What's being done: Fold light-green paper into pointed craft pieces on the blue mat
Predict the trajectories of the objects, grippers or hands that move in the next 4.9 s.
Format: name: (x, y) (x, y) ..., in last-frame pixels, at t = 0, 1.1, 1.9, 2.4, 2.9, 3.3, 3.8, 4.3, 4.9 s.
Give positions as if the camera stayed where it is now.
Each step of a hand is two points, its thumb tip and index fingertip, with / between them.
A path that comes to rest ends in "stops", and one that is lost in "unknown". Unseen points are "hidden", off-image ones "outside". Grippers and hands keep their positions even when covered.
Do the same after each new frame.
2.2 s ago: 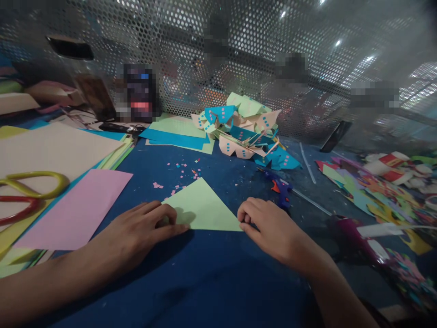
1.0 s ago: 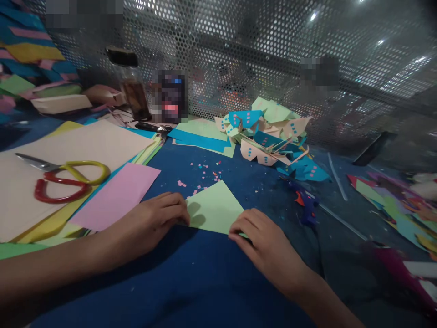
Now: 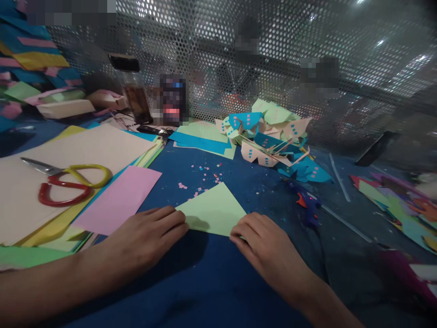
left hand: (178, 232)/(187, 234) (188, 229)/(192, 229) (190, 225)/(187, 231) (189, 220)/(186, 226) (188, 218)/(186, 224) (183, 218)/(189, 225) (177, 218)/(196, 228) (179, 230)/(203, 231) (195, 242)/(210, 232)
right hand: (235, 237)/(232, 240) (236, 234)/(234, 239) (234, 235)/(238, 240) (234, 234)/(241, 238) (239, 232)/(245, 237) (246, 231)/(247, 235) (257, 230)/(251, 233) (262, 232)/(251, 232) (240, 233)/(229, 229)

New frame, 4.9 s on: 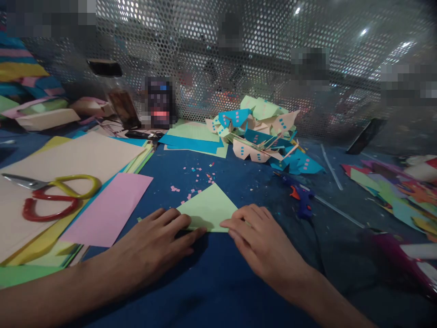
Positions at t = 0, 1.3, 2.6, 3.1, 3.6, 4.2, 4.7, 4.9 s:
left hand: (190, 244)/(205, 233) (188, 245)/(206, 232) (189, 242)/(207, 230) (190, 242)/(207, 231) (187, 236)/(198, 233) (184, 223)/(183, 230) (173, 220)/(169, 226) (169, 220)/(167, 227)
right hand: (235, 231)/(223, 228) (240, 229)/(239, 236) (264, 230)/(256, 233) (273, 221)/(264, 224) (233, 233)/(226, 235) stops

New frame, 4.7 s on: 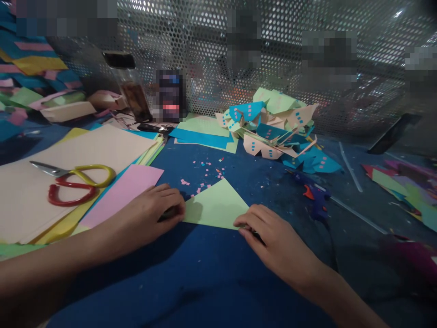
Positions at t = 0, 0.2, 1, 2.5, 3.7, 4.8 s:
left hand: (183, 212)/(179, 218) (179, 211)/(176, 218) (163, 211)/(162, 215) (189, 222)/(192, 224) (191, 214)/(188, 220) (180, 223)/(204, 222)
right hand: (243, 228)/(235, 229) (243, 228)/(235, 230) (244, 230)/(236, 232) (241, 227)/(239, 232) (243, 224)/(244, 229) (253, 223)/(250, 228)

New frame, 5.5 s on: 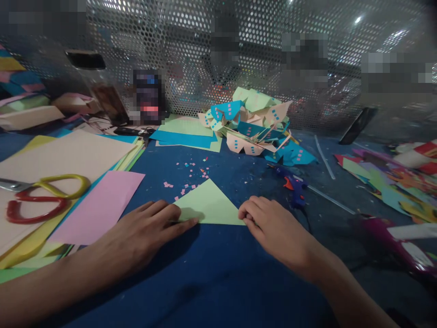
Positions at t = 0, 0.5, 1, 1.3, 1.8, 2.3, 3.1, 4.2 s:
right hand: (249, 218)/(244, 222) (223, 224)/(222, 224) (231, 225)/(228, 231) (233, 224)/(229, 231) (231, 221)/(228, 226) (223, 227)/(225, 230) (223, 224)/(225, 231) (220, 231)/(204, 223)

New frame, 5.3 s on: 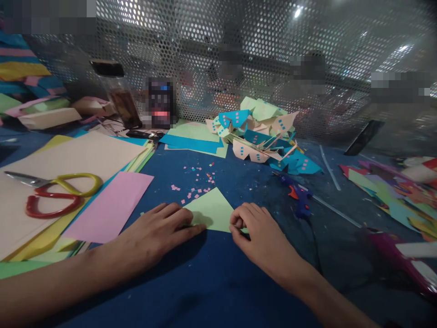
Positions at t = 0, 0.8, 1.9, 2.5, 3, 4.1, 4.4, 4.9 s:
light-green paper triangle: (212, 212) (214, 212) (214, 216) (212, 215) (212, 216) (206, 217) (202, 186) (211, 191)
left hand: (178, 231)/(206, 228) (177, 228)/(198, 229) (172, 220)/(176, 222) (161, 218)/(164, 219) (158, 219)/(162, 219) (148, 213)/(160, 217) (148, 182)/(149, 175) (222, 225)/(222, 226)
right hand: (239, 226)/(235, 230) (255, 227)/(249, 232) (256, 229)/(249, 232) (256, 229)/(248, 231) (260, 229)/(249, 231) (234, 229)/(235, 234) (242, 213)/(244, 219) (231, 220)/(234, 227)

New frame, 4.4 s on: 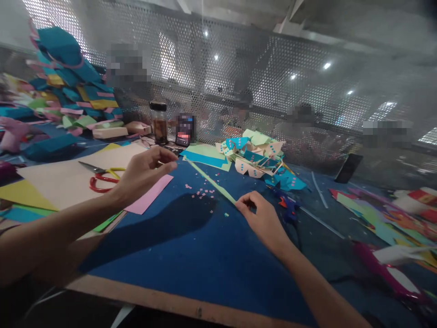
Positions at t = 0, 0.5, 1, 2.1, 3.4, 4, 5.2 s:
light-green paper triangle: (210, 180) (217, 180) (221, 187) (225, 196) stops
left hand: (180, 168)/(179, 166) (223, 202)/(222, 207) (219, 200)/(217, 210) (218, 200)/(214, 215) (207, 185)/(207, 199) (200, 176)/(203, 188) (219, 208)/(215, 219)
right hand: (238, 203)/(239, 208) (229, 204)/(231, 210) (235, 195)/(239, 188) (221, 216)/(219, 206) (221, 218)/(220, 207) (222, 219)/(220, 208) (233, 201)/(231, 195)

